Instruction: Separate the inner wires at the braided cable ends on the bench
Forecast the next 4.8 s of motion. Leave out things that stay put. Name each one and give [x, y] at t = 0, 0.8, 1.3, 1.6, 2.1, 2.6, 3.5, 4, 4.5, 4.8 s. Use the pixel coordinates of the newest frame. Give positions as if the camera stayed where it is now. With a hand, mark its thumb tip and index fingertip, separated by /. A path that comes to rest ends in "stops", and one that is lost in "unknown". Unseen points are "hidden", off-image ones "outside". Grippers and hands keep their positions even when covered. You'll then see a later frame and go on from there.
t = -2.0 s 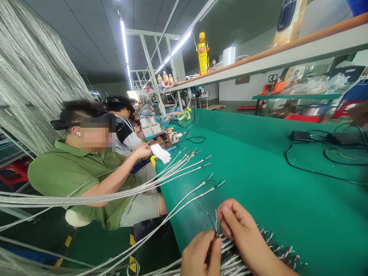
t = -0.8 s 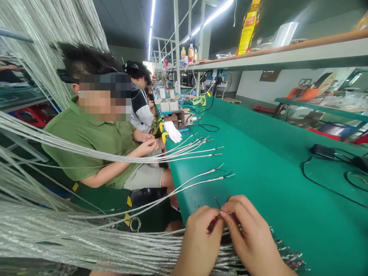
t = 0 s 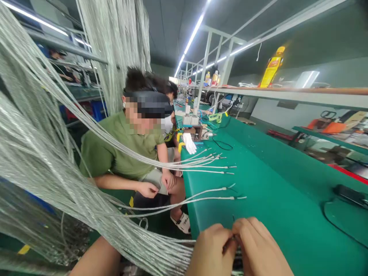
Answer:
braided silver cable: [234, 234] [235, 237] [235, 238] [228, 230] [235, 237] [237, 241] [239, 245] [235, 237] [236, 238] [236, 241]
left hand: [232, 244]/[235, 252] [233, 241]/[229, 258] [233, 240]/[229, 257] [231, 232]/[229, 253] [233, 238]/[231, 259] [234, 244]/[231, 264] [235, 245]/[231, 263] [232, 241]/[230, 257] stops
right hand: [247, 244]/[236, 241] [255, 237]/[254, 235] [260, 234]/[262, 234] [258, 215]/[257, 214] [247, 219]/[243, 227] [247, 238]/[249, 235] [262, 239]/[264, 237] [266, 218]/[268, 224] [251, 230]/[251, 240] [271, 219]/[272, 225]

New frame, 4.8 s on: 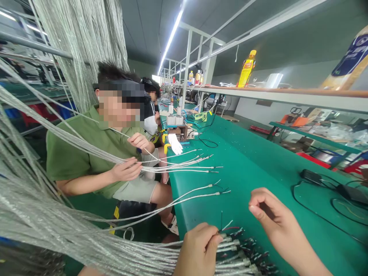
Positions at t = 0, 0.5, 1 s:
right hand: [247, 206]/[248, 211] [225, 229]/[227, 232] [229, 225]/[229, 232]

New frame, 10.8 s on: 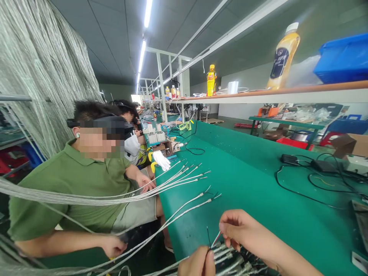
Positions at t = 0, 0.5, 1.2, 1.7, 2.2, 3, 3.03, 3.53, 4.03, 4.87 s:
braided silver cable: [210, 248] [211, 245] [194, 183] [204, 210] [205, 206] stops
right hand: [217, 225]/[222, 234] [219, 213]/[225, 225] [210, 245]/[211, 253] [212, 244]/[210, 248] [217, 243]/[213, 247] [212, 220]/[213, 222] [211, 220]/[212, 224] [212, 221]/[211, 225] stops

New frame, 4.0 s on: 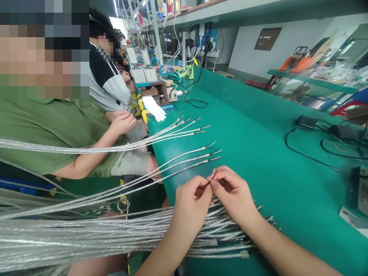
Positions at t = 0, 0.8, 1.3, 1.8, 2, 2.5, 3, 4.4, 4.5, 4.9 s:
left hand: [213, 185]/[212, 193] [211, 185]/[206, 188] [211, 188]/[209, 192] [214, 190]/[210, 193] [209, 189]/[206, 195] [213, 186]/[211, 188] [209, 181]/[209, 183] stops

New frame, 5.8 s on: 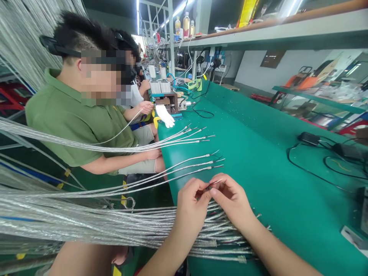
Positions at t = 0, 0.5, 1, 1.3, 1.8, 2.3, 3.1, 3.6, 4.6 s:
braided silver cable: [208, 188] [208, 190] [210, 187] [211, 189] [210, 194] [207, 205] [210, 200] [212, 202] [215, 198]
left hand: [213, 188]/[209, 196] [210, 189]/[210, 196] [207, 190]/[211, 198] [210, 193]/[217, 188] [211, 195]/[214, 204] [211, 200]/[210, 212] [214, 203]/[208, 213] [213, 204]/[203, 216] [213, 199]/[216, 212]
right hand: [212, 189]/[213, 187] [221, 179]/[216, 184] [211, 181]/[219, 197] [213, 184]/[221, 206] [212, 191]/[219, 209] [205, 196]/[212, 218] [215, 182]/[225, 209] [229, 173]/[239, 196] [212, 183]/[219, 203]

